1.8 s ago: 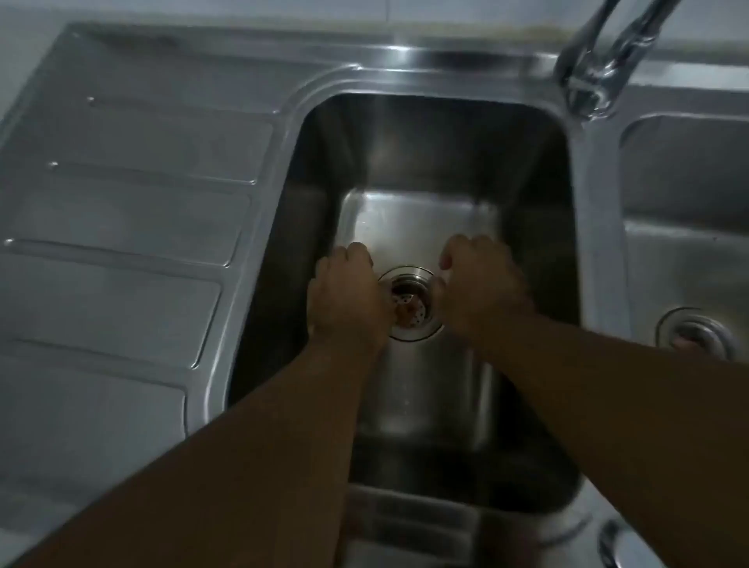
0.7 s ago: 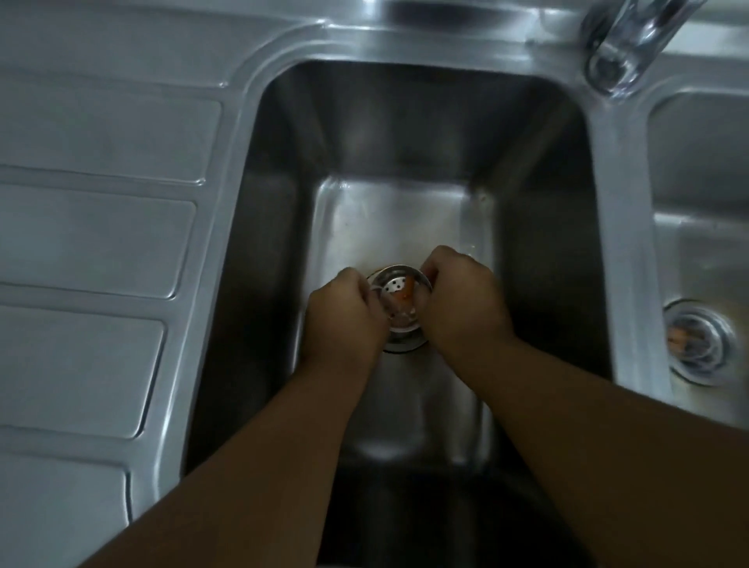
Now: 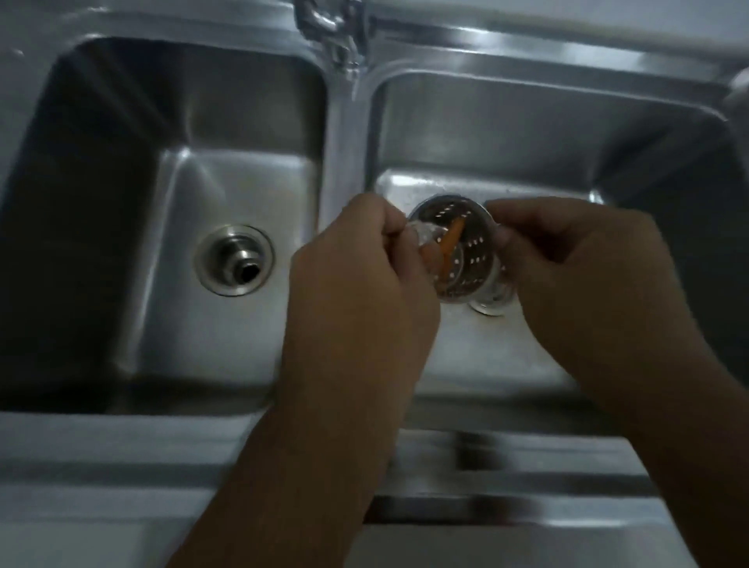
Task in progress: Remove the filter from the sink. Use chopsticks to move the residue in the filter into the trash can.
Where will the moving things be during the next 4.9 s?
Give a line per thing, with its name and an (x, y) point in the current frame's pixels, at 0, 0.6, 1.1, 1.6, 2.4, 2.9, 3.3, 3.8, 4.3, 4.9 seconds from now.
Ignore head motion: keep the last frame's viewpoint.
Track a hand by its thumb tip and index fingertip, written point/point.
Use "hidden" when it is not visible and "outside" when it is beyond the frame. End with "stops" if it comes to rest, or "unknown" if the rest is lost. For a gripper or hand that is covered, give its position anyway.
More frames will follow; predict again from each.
perforated metal sink strainer: (452, 247) (462, 323) (464, 331) stops
perforated metal sink strainer: (489, 281) (489, 281) (489, 281) (490, 283) (503, 281) (547, 326) (550, 344) (582, 355) stops
left hand: (413, 222)/(418, 238) (438, 308)/(438, 311) (444, 313)/(433, 309) (480, 262)/(460, 257) (482, 270)/(478, 275) (522, 309)/(520, 319) (517, 330)/(517, 335) (652, 298)/(634, 269) outside outside
right hand: (488, 228)/(470, 206) (486, 316)/(478, 316) (493, 306)/(493, 328) (498, 274)/(525, 262) (520, 282)/(526, 274) (570, 318)/(565, 316) (573, 343)/(564, 334) (707, 290)/(698, 261) outside outside

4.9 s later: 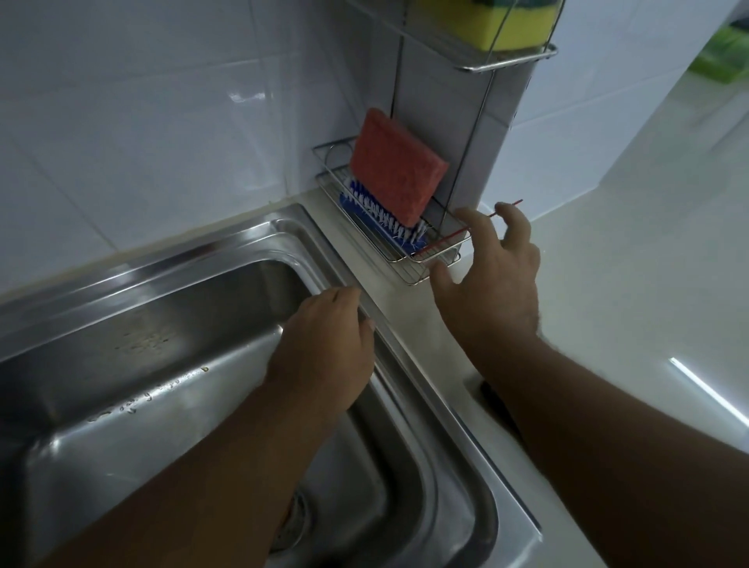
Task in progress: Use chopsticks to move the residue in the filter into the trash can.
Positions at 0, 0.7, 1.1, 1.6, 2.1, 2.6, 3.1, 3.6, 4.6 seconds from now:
perforated metal sink strainer: (289, 521) (289, 521) (289, 521) (284, 511) (248, 498) outside outside outside outside
red chopstick: (468, 228) (443, 248) (284, 375) (297, 451) (266, 426) outside outside outside outside
left hand: (368, 313)/(355, 284) (368, 334)/(348, 298) (253, 504)/(244, 478) (267, 520)/(249, 533) (221, 481)/(215, 517) outside outside outside outside
right hand: (433, 261)/(460, 208) (425, 273)/(423, 232) (282, 403)/(269, 359) (302, 455)/(285, 458) (241, 460)/(249, 442) outside outside outside outside

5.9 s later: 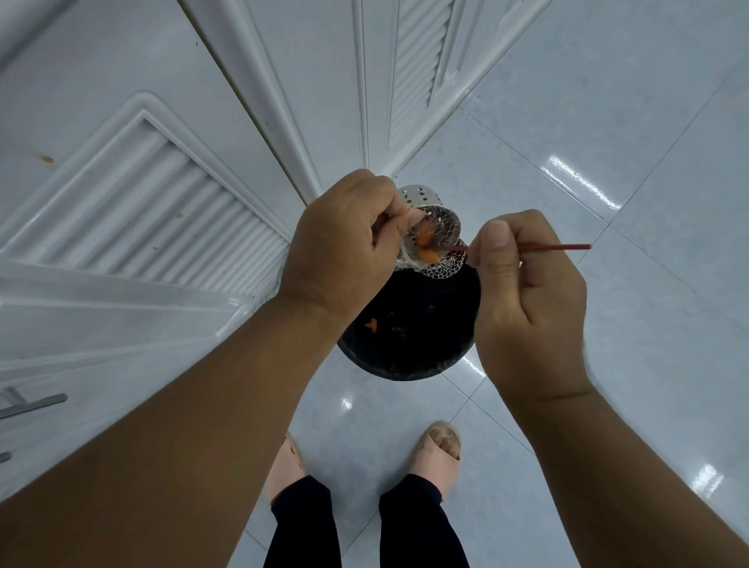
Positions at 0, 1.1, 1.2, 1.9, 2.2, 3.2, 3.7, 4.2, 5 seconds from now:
perforated metal sink strainer: (426, 227) (412, 225) (411, 224) (415, 227) (420, 227) (417, 250) (422, 256) (423, 255) (416, 263)
red chopstick: (513, 247) (480, 231) (480, 230) (488, 232) (508, 241) (508, 271) (511, 279) (520, 283) (515, 285)
left hand: (409, 206)/(388, 221) (399, 204)/(379, 221) (400, 206)/(381, 222) (402, 204)/(380, 222) (406, 207)/(386, 224) (404, 219)/(383, 236) (408, 225)/(385, 241) (410, 224)/(387, 243) (400, 228)/(377, 246)
right hand: (497, 220)/(472, 245) (470, 207)/(444, 228) (463, 207)/(440, 225) (478, 208)/(458, 237) (498, 215)/(470, 243) (495, 244)/(465, 271) (500, 251)/(472, 283) (510, 256)/(480, 288) (511, 258)/(478, 286)

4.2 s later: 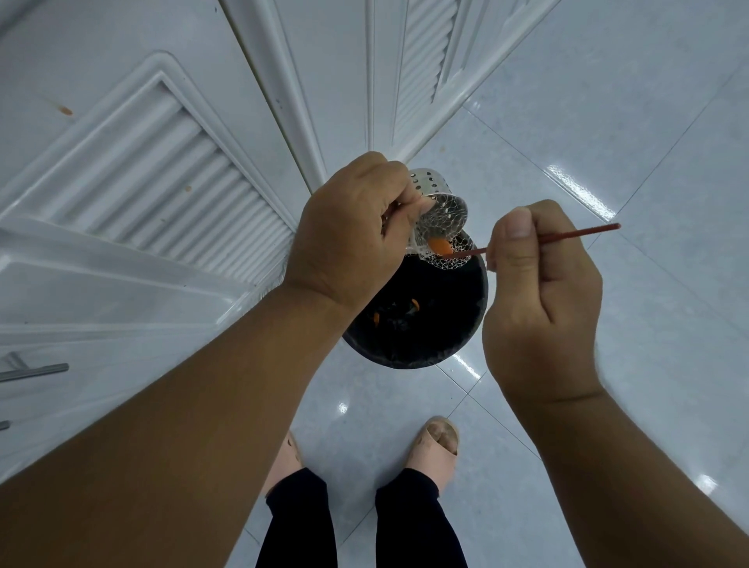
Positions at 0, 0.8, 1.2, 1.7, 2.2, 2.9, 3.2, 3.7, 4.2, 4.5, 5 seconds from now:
perforated metal sink strainer: (434, 211) (427, 215) (399, 130) hidden hidden outside outside outside stops
red chopstick: (529, 241) (524, 242) hidden hidden hidden outside outside outside outside outside hidden
left hand: (419, 192)/(396, 211) (410, 194)/(386, 212) (325, 68)/(307, 141) unknown

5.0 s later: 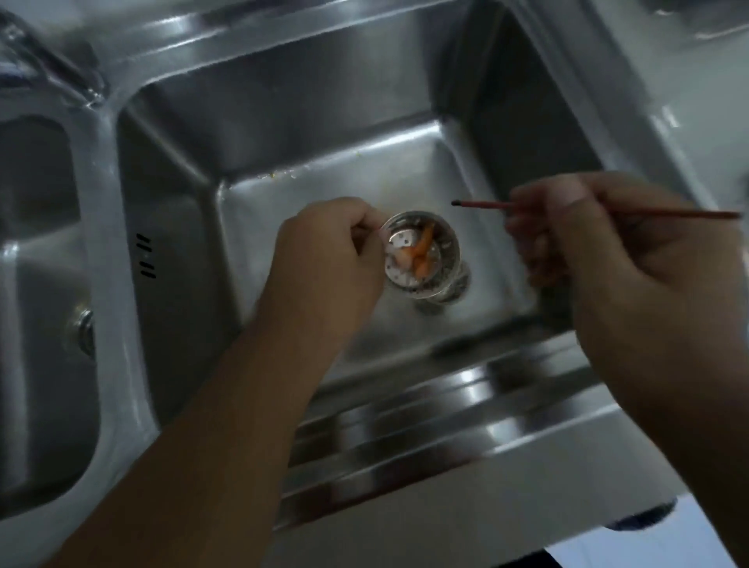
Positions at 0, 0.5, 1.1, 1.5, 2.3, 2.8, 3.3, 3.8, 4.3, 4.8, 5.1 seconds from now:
perforated metal sink strainer: (418, 253) outside outside outside outside outside outside outside outside outside outside
red chopstick: (597, 210) outside outside outside outside outside outside outside outside outside outside
left hand: (382, 228)/(394, 232) outside outside outside outside outside outside outside outside outside outside
right hand: (573, 176)/(525, 190) outside outside outside outside outside outside outside outside outside outside

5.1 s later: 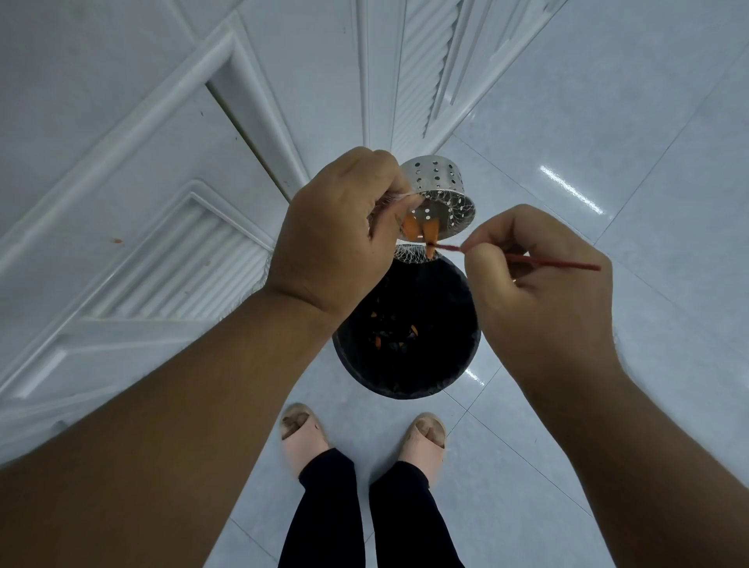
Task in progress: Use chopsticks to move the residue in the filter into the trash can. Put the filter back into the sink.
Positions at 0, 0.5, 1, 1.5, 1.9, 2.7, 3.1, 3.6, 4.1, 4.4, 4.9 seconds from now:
perforated metal sink strainer: (434, 199) (432, 193) (429, 194) (425, 195) (415, 208) hidden hidden outside outside outside outside
red chopstick: (515, 258) (520, 268) (504, 239) (525, 266) (573, 256) hidden hidden outside outside outside hidden
left hand: (407, 187)/(387, 194) (402, 178)/(383, 191) (400, 183)/(384, 193) (393, 182)/(373, 195) (364, 185)/(354, 201) unknown
right hand: (488, 246)/(466, 252) (489, 256)/(467, 261) (466, 229)/(442, 235) (489, 254)/(464, 261) (529, 245)/(492, 230) unknown

